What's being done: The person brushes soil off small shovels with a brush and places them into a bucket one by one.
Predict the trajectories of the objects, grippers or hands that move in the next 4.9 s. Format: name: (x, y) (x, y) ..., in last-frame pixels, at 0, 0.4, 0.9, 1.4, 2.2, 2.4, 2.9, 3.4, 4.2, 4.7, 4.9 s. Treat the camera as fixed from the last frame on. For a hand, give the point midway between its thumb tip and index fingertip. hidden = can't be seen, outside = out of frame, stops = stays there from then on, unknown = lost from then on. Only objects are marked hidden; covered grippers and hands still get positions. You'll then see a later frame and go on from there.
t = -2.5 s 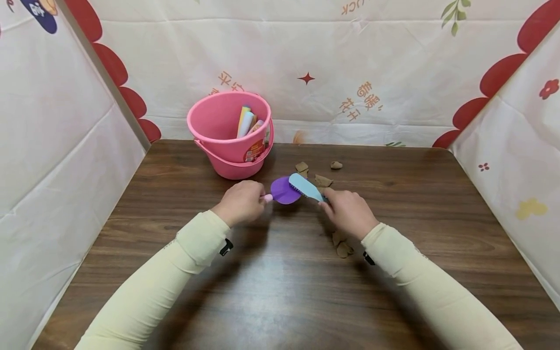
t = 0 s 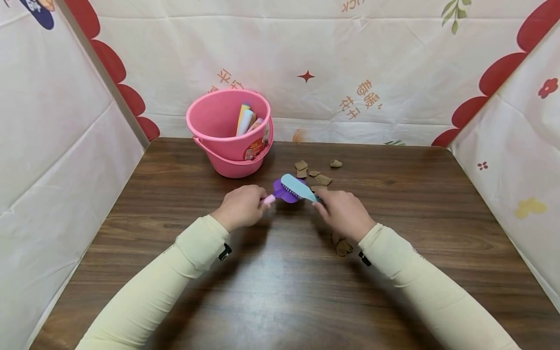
purple toy shovel with pink handle: (283, 192) (285, 190) (287, 187) (284, 186) (285, 186) (285, 186) (285, 184) (283, 184) (284, 186) (275, 176) (253, 145)
light blue brush: (300, 189) (317, 180) (295, 182) (311, 176) (303, 180) (312, 177) (292, 181) (312, 174) (305, 179) (342, 179) (364, 183)
left hand: (276, 206) (275, 206) (277, 200) (275, 200) (278, 199) (277, 199) (277, 198) (274, 200) (275, 199) (260, 191) (238, 161)
right hand: (324, 203) (336, 196) (320, 198) (331, 190) (327, 195) (333, 192) (318, 196) (335, 188) (326, 194) (362, 193) (384, 199)

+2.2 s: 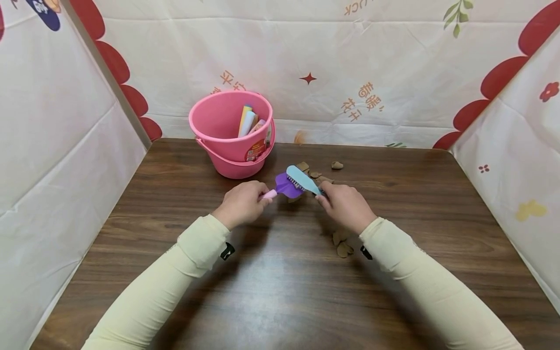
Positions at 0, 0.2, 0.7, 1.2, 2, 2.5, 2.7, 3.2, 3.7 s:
purple toy shovel with pink handle: (286, 187) (287, 187) (286, 185) (285, 185) (286, 187) (277, 177) (255, 146) (206, 105) (218, 134)
light blue brush: (304, 181) (313, 178) (293, 182) (314, 175) (307, 180) (344, 181) (366, 184) (390, 199) (387, 203)
left hand: (279, 200) (278, 200) (278, 199) (276, 200) (277, 200) (262, 191) (241, 162) (201, 111) (218, 128)
right hand: (328, 197) (334, 193) (319, 197) (336, 189) (328, 196) (363, 195) (385, 201) (409, 216) (404, 220)

